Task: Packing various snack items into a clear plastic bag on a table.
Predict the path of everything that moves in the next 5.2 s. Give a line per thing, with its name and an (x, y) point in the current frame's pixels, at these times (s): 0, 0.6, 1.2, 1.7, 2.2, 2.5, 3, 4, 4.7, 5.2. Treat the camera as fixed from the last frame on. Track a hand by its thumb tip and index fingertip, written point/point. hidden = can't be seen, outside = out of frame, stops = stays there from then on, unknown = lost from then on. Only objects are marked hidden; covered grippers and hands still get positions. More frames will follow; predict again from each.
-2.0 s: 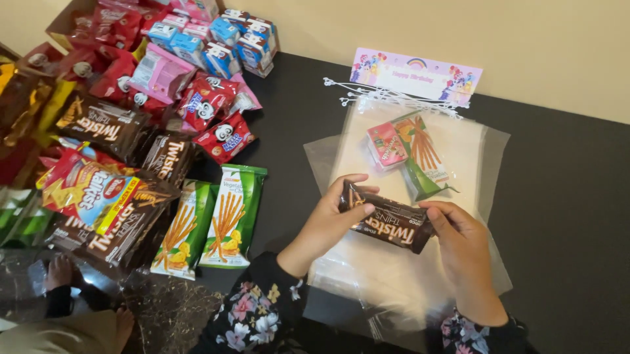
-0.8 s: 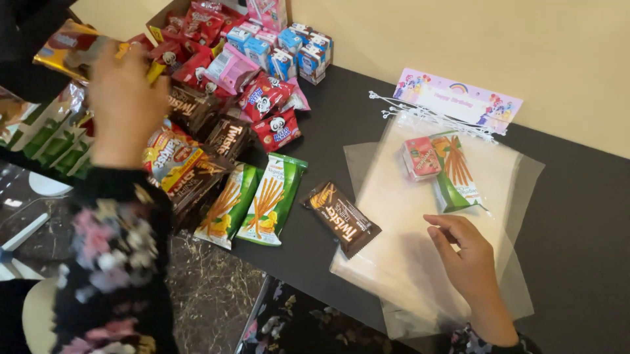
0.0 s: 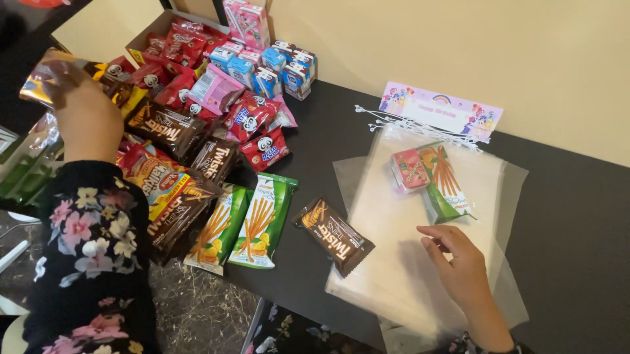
yellow Nabati wafer packet: (54, 79) (280, 128) (465, 233) (440, 239) (442, 244) (443, 246) (438, 229) (453, 236) (479, 226) (447, 222)
left hand: (93, 109)/(66, 68) (283, 177)/(279, 136) (447, 276)/(469, 247) (433, 216)/(442, 209) (440, 231)/(445, 221) (427, 221)/(439, 220) (412, 206)/(426, 205) (447, 239)/(448, 225) (433, 245)/(431, 223) (437, 222)/(433, 208)
right hand: (427, 241)/(419, 230) (431, 239)/(424, 228) (488, 226)/(467, 222) (455, 234)/(448, 218) (477, 223)/(464, 230) (487, 222)/(477, 236) (474, 226)/(456, 225) (455, 245)/(457, 233) (525, 220)/(517, 212) (489, 213)/(483, 217)

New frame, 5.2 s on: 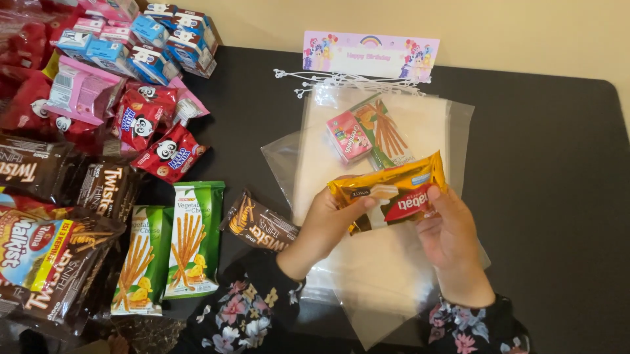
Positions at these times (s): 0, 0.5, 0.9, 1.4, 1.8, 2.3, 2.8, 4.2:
yellow Nabati wafer packet: (390, 195) (397, 199) (410, 193) (407, 195) (375, 243) (400, 209) (398, 211) (393, 224)
left hand: (379, 198)/(374, 180) (378, 210)/(375, 190) (370, 197)/(376, 185) (368, 191)/(375, 174) (386, 231)/(388, 202) (377, 212)/(378, 201) (376, 211)/(376, 202) (391, 222)/(385, 218)
right hand: (431, 177)/(425, 182) (439, 187)/(431, 191) (457, 181)/(444, 184) (451, 182)/(441, 188) (391, 232)/(399, 200) (411, 209)/(410, 196) (409, 218)/(404, 207) (397, 226)/(399, 219)

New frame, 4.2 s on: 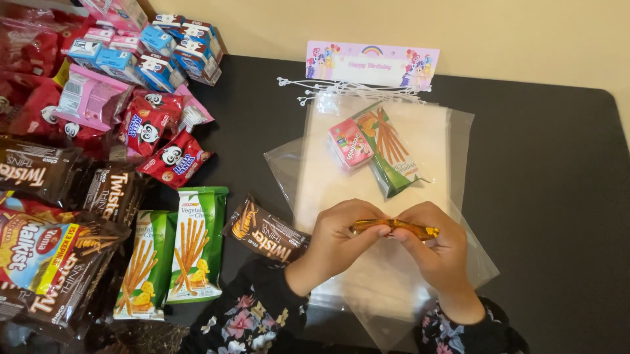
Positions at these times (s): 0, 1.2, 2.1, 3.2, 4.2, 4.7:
yellow Nabati wafer packet: (394, 229) (393, 223) (382, 223) (374, 228) (380, 228) (492, 247)
left hand: (392, 227)/(386, 223) (361, 207)/(377, 205) (367, 240)/(373, 208) (375, 213)/(373, 197) (384, 235)/(375, 194) (402, 326)/(410, 296)
right hand: (398, 231)/(400, 224) (406, 221)/(421, 197) (392, 238)/(400, 211) (389, 214)/(390, 205) (392, 216)/(392, 201) (527, 253)/(513, 223)

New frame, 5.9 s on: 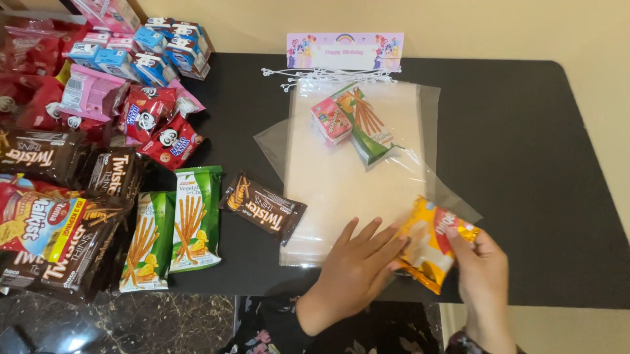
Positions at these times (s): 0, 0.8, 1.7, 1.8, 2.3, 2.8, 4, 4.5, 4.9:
yellow Nabati wafer packet: (433, 243) (369, 210) (366, 206) (368, 207) (373, 204) (355, 200) (344, 183) (335, 187) (333, 185)
left hand: (395, 264)/(405, 239) (403, 264)/(410, 241) (403, 262)/(406, 239) (404, 262)/(406, 239) (404, 270)/(407, 252) (407, 274)/(410, 256) (406, 274)/(409, 256) (407, 275)/(410, 255) (396, 278)/(394, 234)
right hand: (451, 230)/(448, 228) (384, 199)/(404, 210) (374, 205)/(391, 176) (372, 211)/(389, 182) (370, 247)/(386, 226) (366, 234)/(368, 205) (333, 216)/(353, 175) (344, 222)/(336, 177) (349, 199)/(351, 162)

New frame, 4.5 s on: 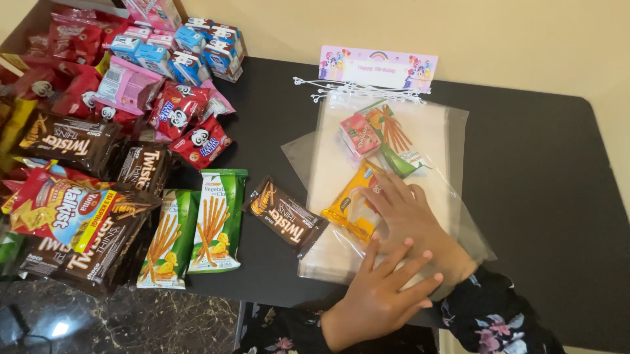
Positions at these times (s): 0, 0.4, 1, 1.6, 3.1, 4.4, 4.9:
yellow Nabati wafer packet: (358, 201) (358, 199) (358, 207) (366, 212) (431, 349) (387, 262) (388, 264)
left hand: (431, 299)/(438, 279) (424, 302)/(425, 257) (382, 258)/(358, 218) (381, 259)/(359, 219) (419, 330)/(444, 302) (377, 263)/(374, 259) (385, 281)/(376, 254)
right hand: (365, 237)/(360, 192) (372, 215)/(378, 178) (361, 237)/(383, 190) (367, 234)/(376, 204) outside/(461, 343) (390, 262)/(391, 256) (398, 264)/(395, 264)

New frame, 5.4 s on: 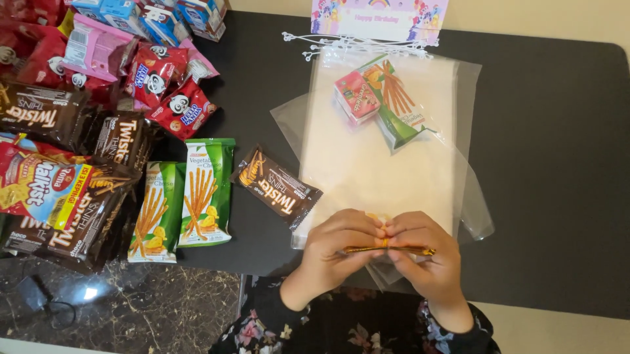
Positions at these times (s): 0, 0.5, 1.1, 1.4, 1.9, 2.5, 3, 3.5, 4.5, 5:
yellow Nabati wafer packet: (386, 247) (382, 235) (381, 231) (384, 231) (374, 227) (372, 225) (373, 228) (373, 225) (507, 292) (473, 309)
left hand: (383, 254)/(381, 247) (377, 235)/(370, 236) (358, 225)/(351, 209) (358, 228)/(371, 221) (368, 250)/(365, 206) (362, 240)/(362, 215) (370, 211)/(373, 198) (376, 212)/(372, 196) (411, 279)/(424, 239) (422, 263)/(434, 238)
right hand: (391, 248)/(391, 242) (387, 237)/(389, 234) (401, 231)/(406, 224) (410, 231)/(409, 230) (383, 240)/(396, 208) (382, 231)/(388, 211) (394, 210)/(392, 205) (385, 217)/(386, 204) (542, 281)/(532, 277) (489, 283)/(476, 275)

